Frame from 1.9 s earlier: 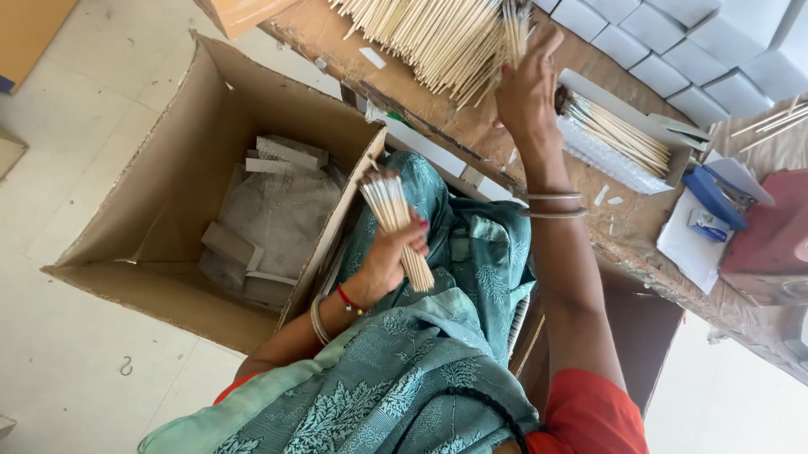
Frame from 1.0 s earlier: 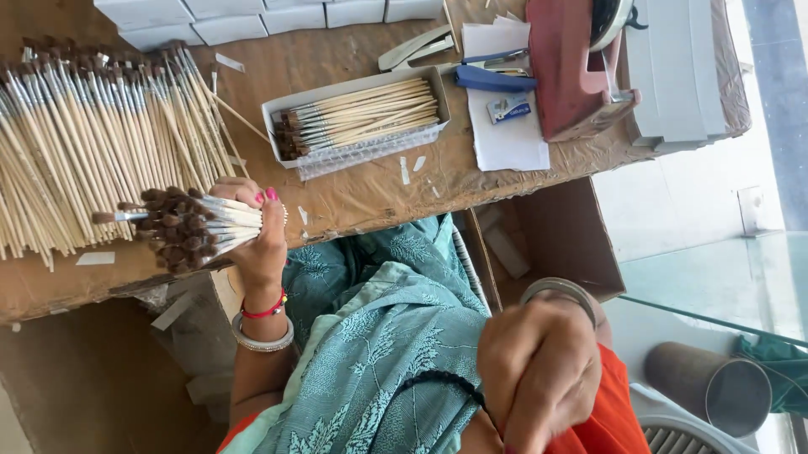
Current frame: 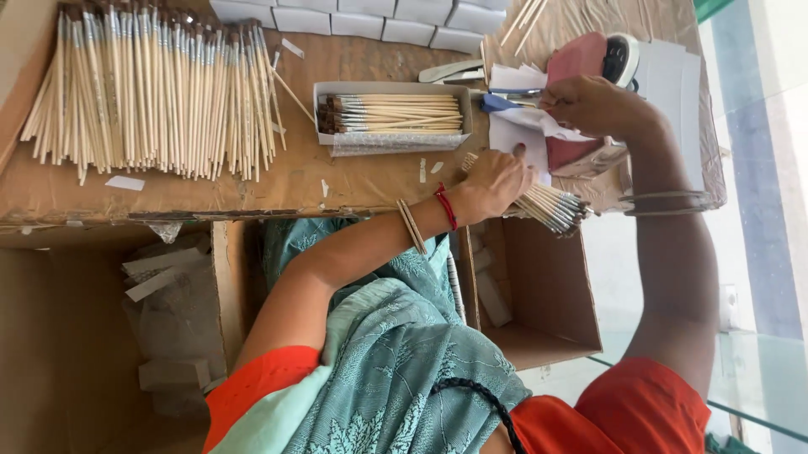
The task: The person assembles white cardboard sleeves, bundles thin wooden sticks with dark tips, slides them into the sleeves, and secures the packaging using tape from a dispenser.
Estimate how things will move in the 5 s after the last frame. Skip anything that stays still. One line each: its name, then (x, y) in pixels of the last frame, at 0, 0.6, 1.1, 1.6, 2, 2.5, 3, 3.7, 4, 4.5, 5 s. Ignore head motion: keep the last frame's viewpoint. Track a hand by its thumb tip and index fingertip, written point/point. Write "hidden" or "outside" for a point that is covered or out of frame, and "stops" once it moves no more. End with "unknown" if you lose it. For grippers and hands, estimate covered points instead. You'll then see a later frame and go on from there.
bundle of wooden brushes: (537, 199) (490, 249) (398, 10) (433, 85) (408, 108) (405, 111) (374, 114) (373, 123) (373, 123) hidden hidden
white cardboard box tray: (393, 117) (393, 117) (393, 117) (393, 117) (393, 117) (393, 117) (388, 118) (379, 137) stops
white paper sheet: (540, 121) (423, 98) (422, 98) (414, 122) hidden hidden hidden hidden hidden hidden hidden
white paper sheet: hidden hidden hidden (516, 151) (516, 151) (516, 151) (516, 151) (527, 140) (463, 243) (395, 109) (402, 116)
left hand: (525, 168)/(512, 178) (462, 209)/(454, 217) (392, 50)/(396, 39) (408, 109)/(398, 88) (383, 100)/(387, 99) (387, 125)/(373, 86) (444, 153)/(448, 140) (489, 181)/(492, 167) (483, 239)/(483, 216) (344, 93)/(327, 76) (420, 148)/(390, 88)
right hand: (551, 109)/(549, 107) (388, 81)/(393, 96) (382, 87)/(378, 97) (457, 116)/(466, 108) (394, 150)/(415, 81) (417, 125)/(422, 75) (501, 288)/(501, 286) (558, 129)/(560, 137) (502, 249)/(507, 228) (450, 87)/(462, 101) (440, 99)/(461, 93)

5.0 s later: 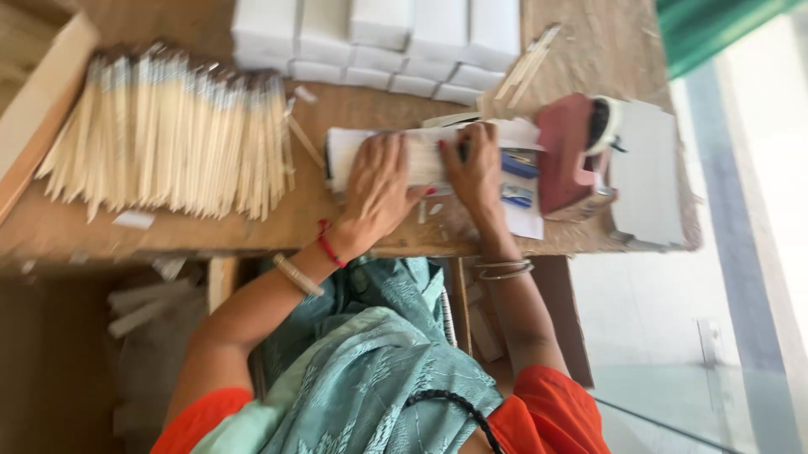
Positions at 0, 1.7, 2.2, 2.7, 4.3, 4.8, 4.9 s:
white cardboard box tray: (404, 170) hidden hidden (410, 211) hidden hidden hidden
white paper sheet: (410, 158) (422, 177) (391, 176) (358, 175) hidden hidden hidden
bubble wrap sheet: hidden (468, 256) (444, 228) (415, 197) hidden hidden hidden
right hand: (446, 142)/(465, 138) (441, 186)/(463, 166) unknown

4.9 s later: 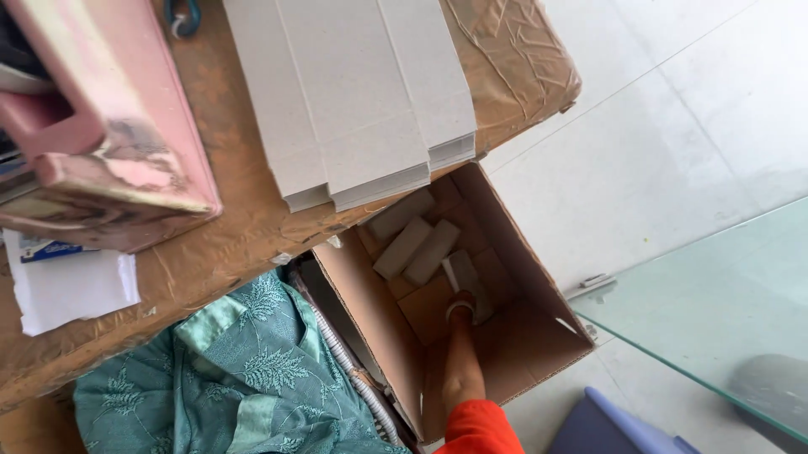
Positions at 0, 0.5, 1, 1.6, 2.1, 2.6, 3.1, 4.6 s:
white cardboard box lid: (466, 284) (461, 306) outside outside (11, 372) outside outside outside
right hand: (424, 305)/(442, 304) (467, 302)/(487, 315) outside outside (45, 414)/outside outside outside (205, 267)/(197, 239)

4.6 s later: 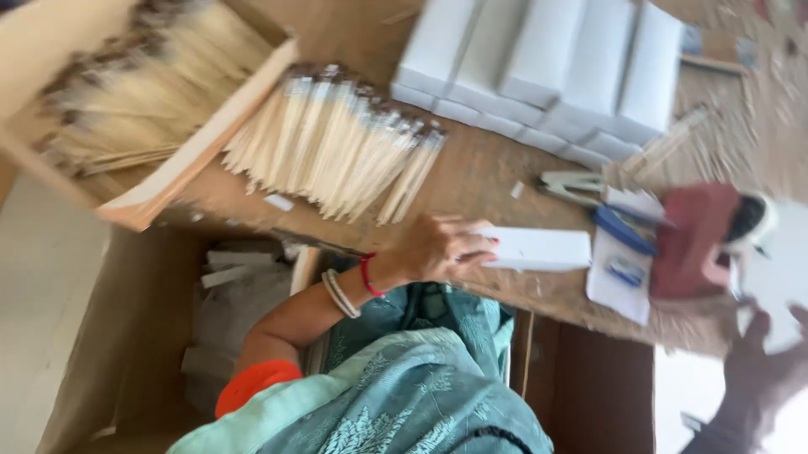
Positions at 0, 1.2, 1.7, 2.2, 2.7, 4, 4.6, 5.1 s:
white cardboard box lid: (524, 248) (531, 250) (519, 247) (500, 235) (556, 230) (508, 248) (519, 198) (524, 235)
left hand: (493, 260)/(492, 245) (490, 256)/(495, 242) (469, 254)/(504, 248) (450, 252)/(459, 192) (545, 252)/(552, 245) (508, 280)/(520, 262) (481, 235)/(465, 164) (489, 246)/(495, 236)
right hand: (752, 326)/(774, 320) (577, 301)/(533, 302) (550, 284)/(491, 275) (529, 284)/(548, 251) (776, 311)/(756, 305) (634, 285)/(514, 277) (665, 278)/(681, 242) unknown

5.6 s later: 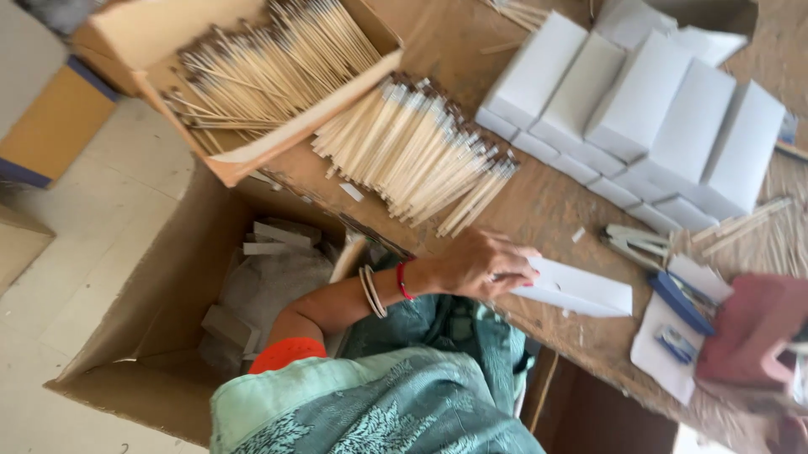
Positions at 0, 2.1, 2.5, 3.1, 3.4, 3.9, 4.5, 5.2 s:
white cardboard box lid: (566, 286) (600, 255) (583, 258) (585, 319) (579, 296) (604, 263) (601, 92) (609, 84)
left hand: (528, 284)/(529, 276) (620, 280)/(632, 270) (607, 272)/(627, 256) (575, 352)/(610, 341) (562, 318)/(584, 342) (564, 342)/(608, 248) (631, 100)/(622, 71) outside

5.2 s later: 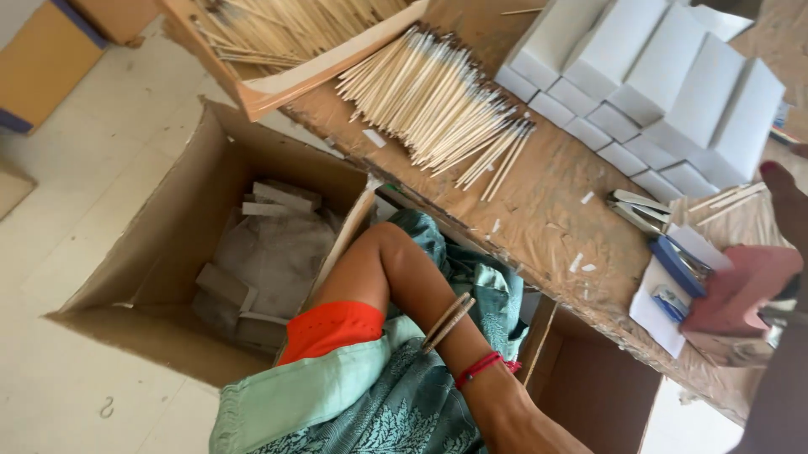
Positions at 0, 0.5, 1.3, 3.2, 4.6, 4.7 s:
bubble wrap sheet: hidden hidden (282, 229) (294, 217) (560, 230) (557, 232)
left hand: (607, 406)/(630, 405) (606, 420)/(628, 399) (252, 211)/(245, 207) (254, 194)/(251, 196) (541, 180)/(544, 156) (537, 179)/(543, 157)

